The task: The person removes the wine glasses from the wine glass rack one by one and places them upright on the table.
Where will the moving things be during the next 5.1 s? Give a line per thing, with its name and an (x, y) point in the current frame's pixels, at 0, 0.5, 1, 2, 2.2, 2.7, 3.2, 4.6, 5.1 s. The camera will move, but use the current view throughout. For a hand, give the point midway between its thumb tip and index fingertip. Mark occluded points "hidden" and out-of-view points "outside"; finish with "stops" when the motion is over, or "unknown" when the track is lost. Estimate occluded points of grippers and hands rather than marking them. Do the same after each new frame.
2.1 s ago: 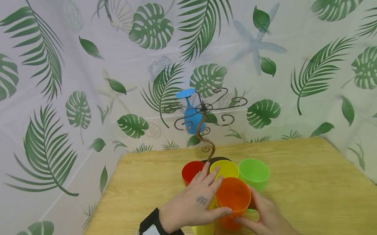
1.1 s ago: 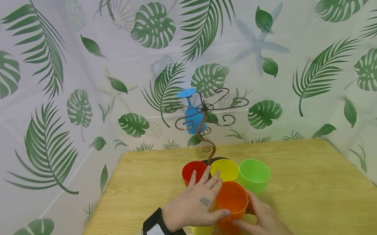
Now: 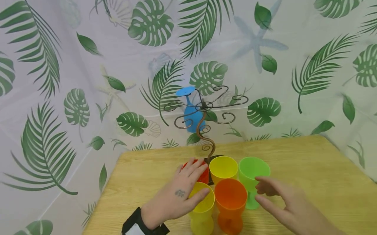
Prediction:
left hand: (213, 171) (192, 146) (187, 136) (190, 121) (192, 119) stops
right hand: (252, 182) (227, 163) (218, 136) (210, 120) (207, 117) (202, 118) (202, 122) (207, 117) (202, 119)

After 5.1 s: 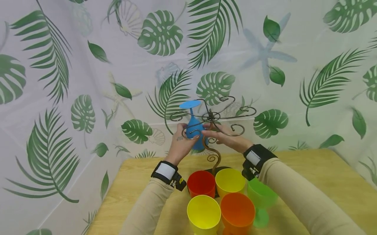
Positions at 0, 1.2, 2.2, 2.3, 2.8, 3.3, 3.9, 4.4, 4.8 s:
blue plastic wine glass: (194, 128) (185, 132) (170, 144) (170, 146) (175, 151) (192, 155) (222, 164) (248, 178) (260, 189)
left hand: (199, 128) (189, 133) (175, 144) (174, 145) (177, 151) (193, 155) (219, 162) (243, 173) (252, 178)
right hand: (208, 128) (212, 132) (224, 152) (222, 153) (221, 160) (227, 165) (238, 169) (267, 177) (276, 188)

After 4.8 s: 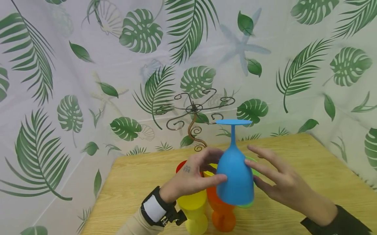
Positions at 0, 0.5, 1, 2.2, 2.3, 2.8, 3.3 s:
blue plastic wine glass: (234, 168) (238, 179) (248, 192) (257, 196) (257, 196) (254, 198) (254, 201)
left hand: (229, 160) (232, 162) (240, 168) (246, 179) (246, 179) (244, 181) (244, 184)
right hand: (249, 167) (250, 179) (253, 192) (260, 189) (260, 189) (258, 190) (256, 191)

